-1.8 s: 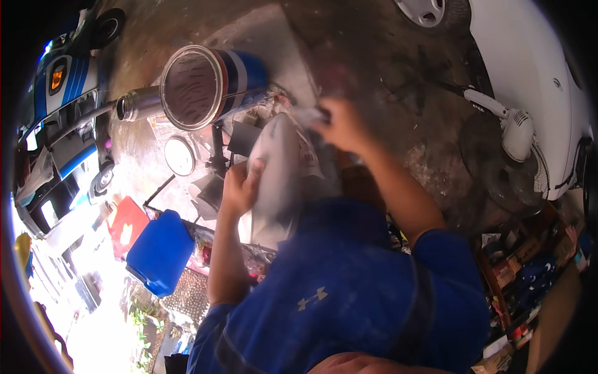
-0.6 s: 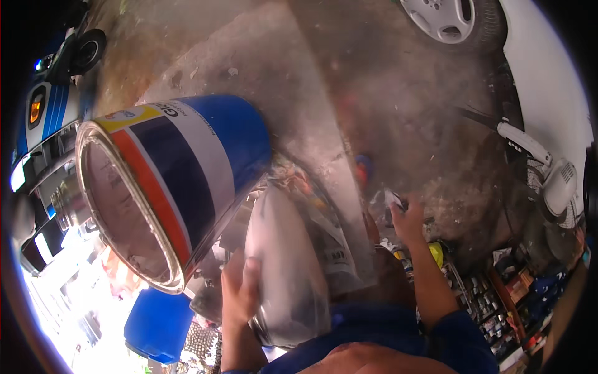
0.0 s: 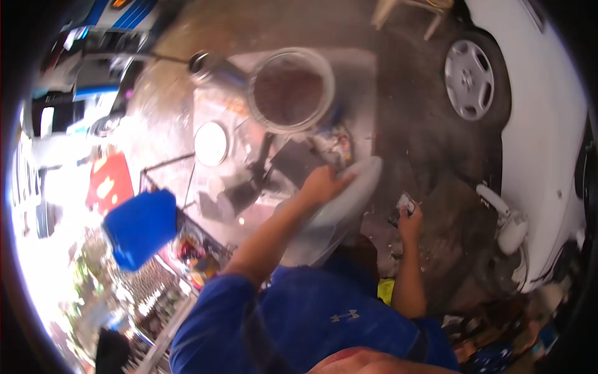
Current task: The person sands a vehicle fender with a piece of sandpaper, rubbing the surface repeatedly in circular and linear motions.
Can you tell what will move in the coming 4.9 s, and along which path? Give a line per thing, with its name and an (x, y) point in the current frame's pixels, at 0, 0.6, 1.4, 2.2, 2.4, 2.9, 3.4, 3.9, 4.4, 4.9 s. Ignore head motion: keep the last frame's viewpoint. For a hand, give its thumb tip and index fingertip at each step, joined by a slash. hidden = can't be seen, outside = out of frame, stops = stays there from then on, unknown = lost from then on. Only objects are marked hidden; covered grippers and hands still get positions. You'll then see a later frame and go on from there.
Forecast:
gray vehicle fender: (332, 213) (332, 214) (323, 213) (307, 220) (318, 223) (317, 227) (327, 234) (333, 235) (327, 236) (325, 238)
piece of sandpaper: (406, 204) (401, 185) (396, 205) (357, 169) (379, 164) (378, 159) (385, 163) (384, 163) (367, 170) (371, 171)
left hand: (356, 174)/(334, 185) (364, 200)/(339, 166) (353, 207)/(343, 169) (341, 205)/(319, 167) (354, 214)/(332, 174) (355, 217)/(331, 180) (360, 228)/(335, 192) (366, 224)/(344, 189) (365, 218)/(341, 185) (364, 221)/(334, 189)
right hand: (404, 207)/(412, 199) (395, 187)/(403, 181) (394, 206)/(400, 201) (352, 167)/(363, 164) (370, 164)/(378, 166) (368, 156)/(373, 156) (370, 166)/(376, 163) (364, 168)/(369, 167) (356, 172)/(362, 166) (356, 173)/(359, 170)

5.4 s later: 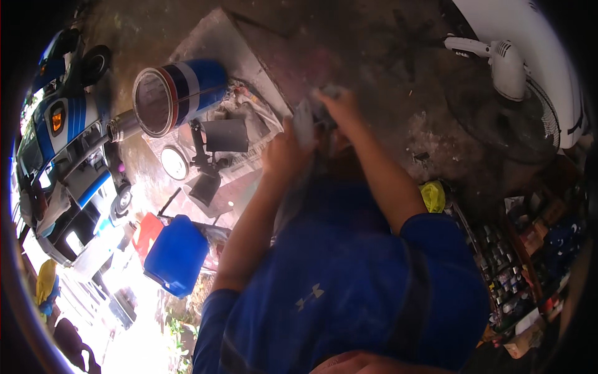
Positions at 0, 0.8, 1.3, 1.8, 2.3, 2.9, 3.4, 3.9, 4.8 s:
piece of sandpaper: (327, 94) (313, 82) (320, 104) (317, 93) (316, 94) (316, 93) (315, 96) (315, 113) (317, 106)
left hand: (317, 148)/(289, 118) (319, 155)/(287, 121) (319, 171)/(291, 117) (316, 170)/(289, 118) (317, 170)/(290, 117) (314, 172)/(289, 122) (315, 174)/(291, 125) (309, 173)/(284, 122) (307, 174)/(285, 122)
right hand: (315, 93)/(319, 95) (301, 87)/(314, 85) (304, 109)/(318, 104) (302, 104)/(316, 105) (303, 105)/(318, 106) (300, 97)/(316, 99) (301, 99)/(317, 103) (296, 116)/(311, 113) (302, 108)/(317, 109)

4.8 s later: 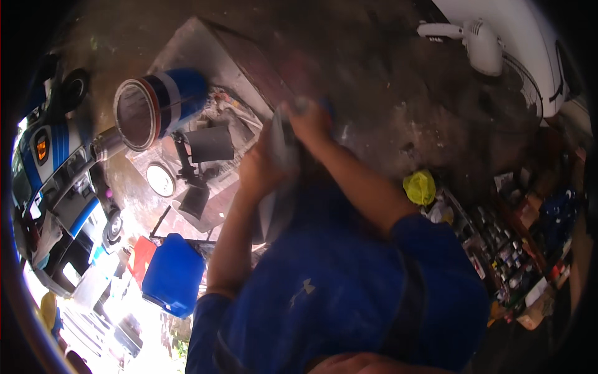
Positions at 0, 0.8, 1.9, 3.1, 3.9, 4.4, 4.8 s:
gray vehicle fender: (281, 178) (279, 176) (278, 181) (267, 173) (260, 175) (266, 172) (257, 177)
piece of sandpaper: (299, 106) (302, 121) (300, 126) (317, 79) (290, 113) (304, 103) (282, 125)
left hand: (296, 175)/(269, 124) (294, 173)/(272, 124) (292, 178)/(268, 131) (280, 155)/(263, 120) (287, 174)/(262, 128) (289, 172)/(262, 126) (286, 168)/(254, 127)
right hand: (284, 109)/(299, 109) (284, 114)/(301, 108) (281, 117)/(298, 113) (312, 83)/(320, 77) (297, 129)/(281, 115) (295, 124)/(289, 103) (279, 156)/(273, 138)

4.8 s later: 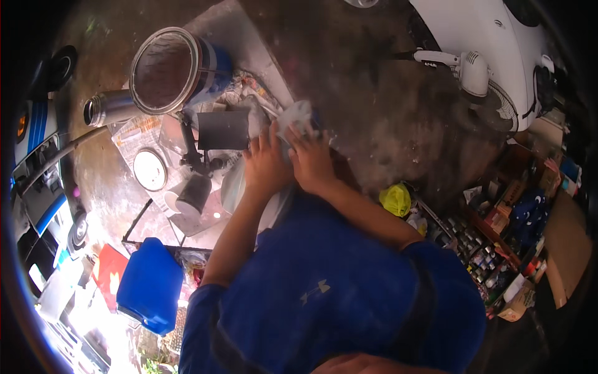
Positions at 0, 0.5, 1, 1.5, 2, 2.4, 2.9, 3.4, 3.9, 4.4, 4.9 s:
gray vehicle fender: (266, 170) (275, 166) (279, 157) (272, 158) (279, 155) (273, 154) (279, 157) (275, 159) (275, 161) (279, 155) (277, 156)
piece of sandpaper: (299, 120) (319, 102) (334, 139) (297, 129) (327, 94) (302, 126) (327, 96) (306, 119) (298, 134) (332, 97) (325, 106)
left hand: (296, 164)/(271, 118) (302, 166)/(275, 119) (311, 158)/(288, 108) (300, 170)/(268, 121) (302, 176)/(270, 123) (296, 176)/(263, 127) (301, 172)/(263, 126) (299, 176)/(260, 132) (300, 174)/(261, 130) stops
right hand: (292, 151)/(287, 132) (302, 119)/(308, 105) (340, 99)/(346, 83) (300, 139)/(290, 127) (321, 100)/(317, 89) (292, 147)/(286, 132) (315, 102)/(314, 94) (299, 141)/(290, 129) (300, 147)/(289, 136) (320, 111)/(317, 100) (310, 127)/(301, 113)

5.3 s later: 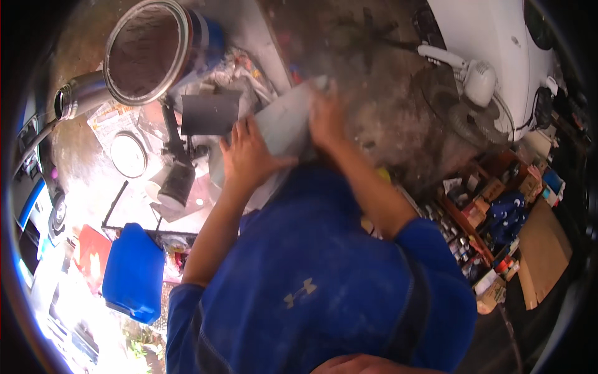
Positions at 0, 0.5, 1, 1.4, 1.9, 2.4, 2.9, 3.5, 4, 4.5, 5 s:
gray vehicle fender: (263, 146) (265, 147) (260, 147) (266, 142) (261, 147) (260, 146) (260, 146) (265, 140) (272, 140) (261, 154) (249, 155)
piece of sandpaper: (324, 89) (328, 94) (294, 121) (326, 86) (305, 111) (286, 123) (340, 85) (349, 104) (411, 153) (430, 191) (457, 267)
left hand: (288, 162)/(249, 114) (289, 165)/(249, 115) (286, 163)/(245, 116) (288, 161)/(250, 110) (284, 170)/(246, 124) (283, 161)/(243, 113) (305, 133)/(312, 93) (312, 126)/(321, 90) (300, 134)/(268, 95) (247, 115)/(231, 135) (219, 159)/(230, 166)
right hand: (310, 102)/(307, 85) (299, 117)/(293, 98) (284, 147)/(272, 133) (314, 99)/(313, 83) (291, 136)/(282, 116) (274, 159)/(262, 146) (355, 82)/(343, 78) (349, 102)/(357, 82) (422, 163)/(412, 155) (481, 319)/(465, 327) (468, 264)/(427, 292)

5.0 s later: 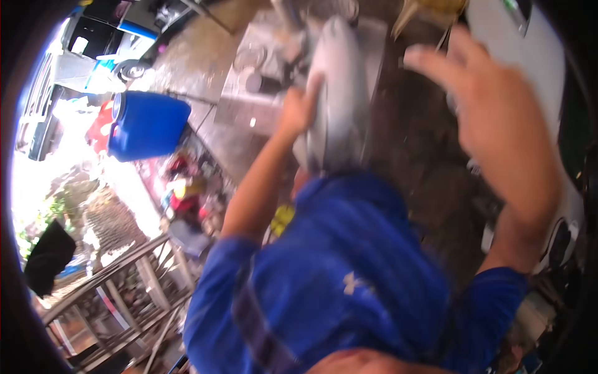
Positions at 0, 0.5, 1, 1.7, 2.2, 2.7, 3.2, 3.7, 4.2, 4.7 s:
gray vehicle fender: (335, 103) (344, 125) (344, 117) (342, 119) (340, 122) (316, 135) (317, 137) (310, 146) (315, 145) (321, 142)
piece of sandpaper: (454, 97) (405, 148) (397, 132) (373, 97) (376, 79) (371, 103) (355, 113) (373, 86) (365, 96) (381, 103)
left hand: (325, 79)/(316, 105) (347, 97)/(335, 112) (361, 112)/(347, 102) (353, 103)/(349, 98) (348, 107)/(344, 108) (348, 127)/(354, 117) (343, 129)/(349, 117) (346, 129)/(353, 119) (341, 129)/(349, 117) (346, 125)/(360, 114)
right hand: (459, 84)/(422, 52) (409, 148)/(420, 126) (400, 139)/(405, 124) (360, 107)/(377, 92) (372, 86)/(383, 78) (362, 110)/(379, 98) (345, 121)/(361, 103) (361, 94)/(376, 83) (358, 109)/(367, 92) (363, 115)/(381, 101)

